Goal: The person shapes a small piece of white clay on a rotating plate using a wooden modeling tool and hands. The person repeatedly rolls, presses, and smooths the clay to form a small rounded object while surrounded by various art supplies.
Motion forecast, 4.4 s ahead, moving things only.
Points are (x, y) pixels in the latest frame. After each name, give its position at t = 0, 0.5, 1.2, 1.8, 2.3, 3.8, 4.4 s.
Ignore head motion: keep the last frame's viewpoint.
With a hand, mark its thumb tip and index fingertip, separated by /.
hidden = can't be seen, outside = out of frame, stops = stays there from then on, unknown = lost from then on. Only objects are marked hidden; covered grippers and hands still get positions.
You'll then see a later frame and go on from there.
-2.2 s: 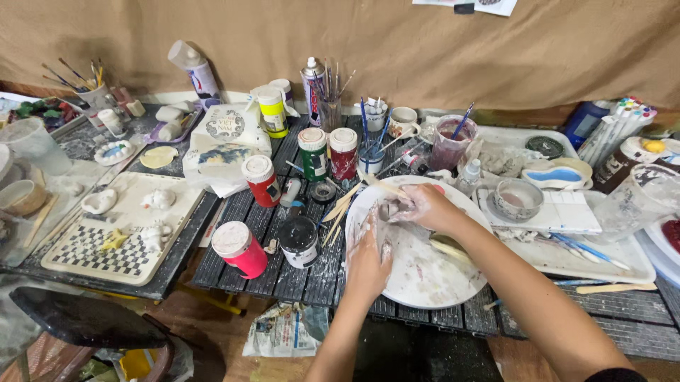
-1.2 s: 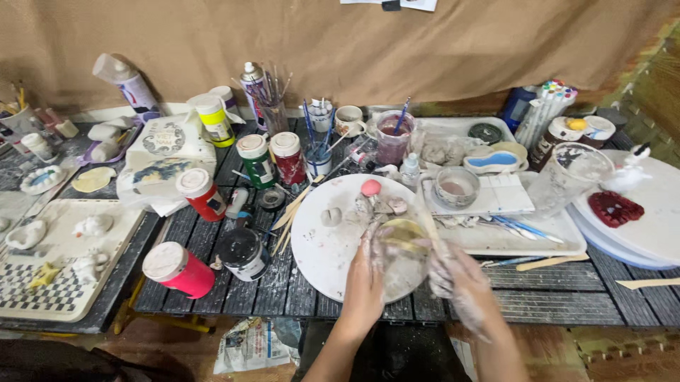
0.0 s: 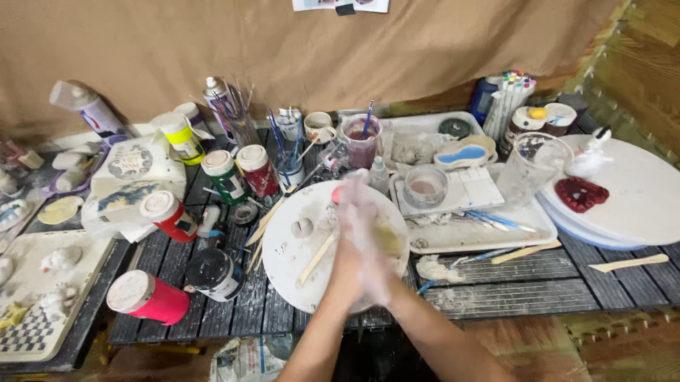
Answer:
wooden modeling tool: (317, 258) hidden hidden (335, 231) (375, 245) (364, 258) (363, 257)
crumpled clay-stained rag: (438, 270) (438, 270) (438, 270) (453, 235) (407, 244) (419, 260) (419, 260)
left hand: (366, 217)/(348, 187) (334, 180)/(347, 161) (339, 251)/(322, 216) (324, 264)/(315, 240) (358, 279)/(361, 262) (362, 256)/(374, 248) (351, 245)/(363, 241)
right hand: (371, 211)/(356, 187) (368, 163)/(364, 136) (422, 215)/(423, 192) (458, 245)/(460, 235) (411, 259)/(410, 241) (375, 292)/(364, 285) (377, 295)/(367, 289)

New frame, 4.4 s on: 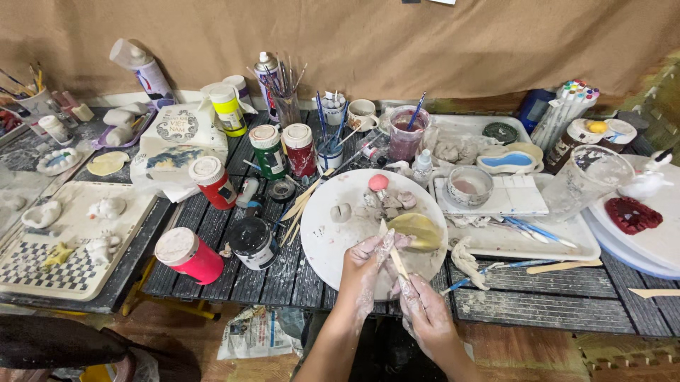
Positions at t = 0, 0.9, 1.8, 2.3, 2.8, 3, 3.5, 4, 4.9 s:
wooden modeling tool: (395, 257) (402, 263) (454, 259) (430, 247) (430, 251) (457, 244) (489, 231) (461, 247) (367, 217)
small rounded grey-white clay piece: (340, 212) (340, 212) (340, 212) (340, 212) (340, 212) (340, 212) (340, 212) (333, 232) (338, 242)
left hand: (388, 242)/(400, 240) (390, 237)/(398, 231) (372, 277)/(370, 247) (371, 276)/(384, 254) (372, 269)/(386, 248) (365, 253)/(370, 225) (346, 231)/(324, 193) (345, 241)/(343, 220) (345, 252)/(339, 234)
right hand: (404, 296)/(396, 289) (415, 305)/(404, 302) (459, 291)/(439, 292) (423, 273)/(415, 251) (413, 274)/(410, 267) (436, 260)/(426, 243) (490, 254)/(478, 246) (475, 258)/(471, 248) (379, 220)/(374, 209)

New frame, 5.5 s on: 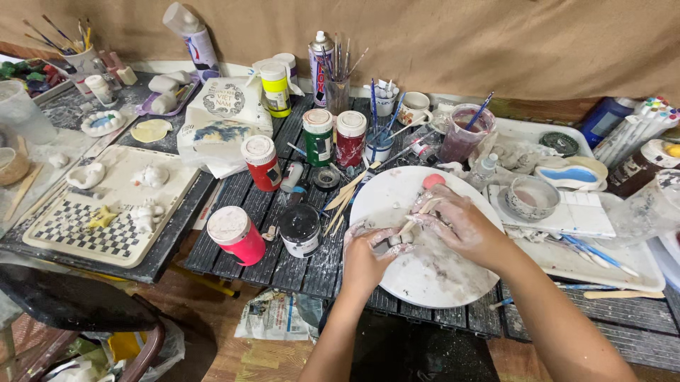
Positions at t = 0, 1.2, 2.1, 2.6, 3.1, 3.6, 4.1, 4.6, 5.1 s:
wooden modeling tool: (419, 216) (405, 223) (421, 222) (413, 233) stops
right hand: (428, 227)/(420, 212) (407, 234)/(400, 218) (432, 231)/(422, 214) (445, 206)/(441, 196) (456, 205)/(452, 201) (455, 202)/(451, 210) (453, 203)/(451, 215) (454, 200)/(451, 219) (460, 202)/(454, 217)

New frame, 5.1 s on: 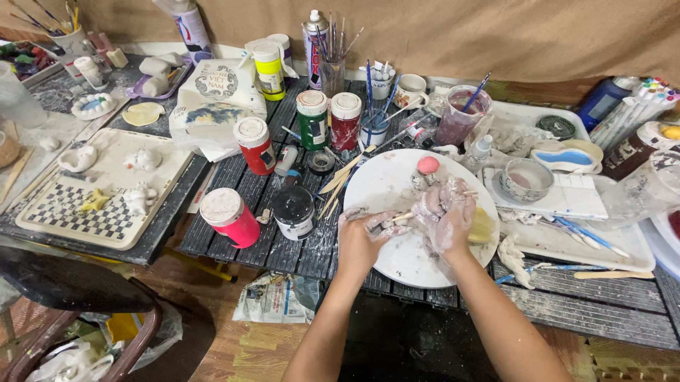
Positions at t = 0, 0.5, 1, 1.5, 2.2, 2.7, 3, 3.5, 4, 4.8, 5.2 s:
wooden modeling tool: (410, 215) (411, 215) (420, 211) (420, 223) (412, 223) (417, 209) (435, 221) (423, 227) (418, 229) (453, 209) (412, 212)
left hand: (394, 236)/(392, 214) (400, 234)/(391, 213) (415, 229)/(402, 203) (405, 234)/(392, 202) (400, 232)/(388, 202) (406, 235)/(384, 199) (407, 229)/(387, 201) (402, 235)/(390, 205) (399, 233)/(388, 205) (406, 234)/(374, 195) (403, 235)/(375, 200)
right hand: (453, 184)/(448, 199) (451, 193)/(447, 193) (449, 191)/(441, 191) (443, 234)/(434, 220) (437, 239)/(429, 227) (450, 221)/(437, 215) (466, 223)/(453, 222) (456, 236)/(446, 226) (448, 236)/(439, 228) (469, 211)/(458, 207) (429, 217)/(430, 202)

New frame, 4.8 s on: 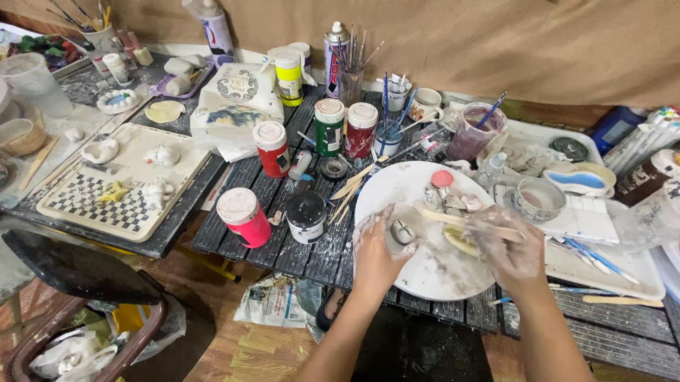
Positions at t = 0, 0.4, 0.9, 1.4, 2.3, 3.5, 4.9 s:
wooden modeling tool: (467, 223) (424, 224) (419, 223) (416, 224) (412, 226) (436, 246) (433, 222)
small rounded grey-white clay piece: (402, 231) (402, 233) (401, 233) (400, 234) (401, 233) (401, 233) (432, 245)
left hand: (419, 245)/(389, 204) (415, 246)/(389, 210) (415, 245)/(390, 210) (416, 245)/(392, 212) (416, 245)/(393, 212) (413, 246)/(397, 217) (431, 264)/(412, 213)
right hand: (484, 226)/(473, 221) (442, 230)/(444, 215) (433, 228)/(433, 215) (430, 228)/(427, 213) (422, 225)/(418, 211) (464, 252)/(456, 249) (437, 264)/(437, 233)

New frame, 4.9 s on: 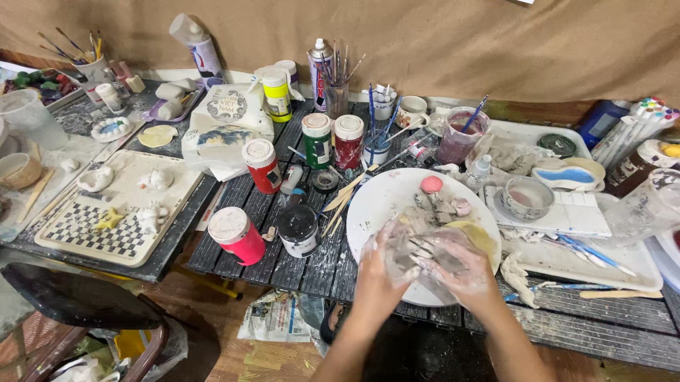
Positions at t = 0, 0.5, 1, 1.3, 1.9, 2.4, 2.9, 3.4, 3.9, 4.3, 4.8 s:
small rounded grey-white clay piece: (421, 249) (430, 259) (432, 259) (430, 258) (434, 250) (436, 253) (441, 264) (443, 259) (438, 252) (418, 239) (394, 232)
left hand: (420, 269)/(398, 219) (410, 273)/(420, 246) (410, 273)/(413, 252) (411, 270)/(413, 252) (409, 247)/(416, 238) (419, 254)/(424, 236) (402, 244)/(400, 220) (414, 241)/(420, 226) (422, 250)/(434, 243) (408, 241)/(416, 223) (376, 227)/(399, 214)
right hand: (427, 267)/(425, 237) (447, 275)/(445, 250) (448, 278)/(449, 252) (454, 281)/(452, 251) (450, 274)/(458, 240) (450, 272)/(454, 244) (457, 283)/(468, 249) (458, 277)/(466, 246) (457, 270)/(460, 241) (473, 263)/(483, 240) (520, 269)/(528, 254)

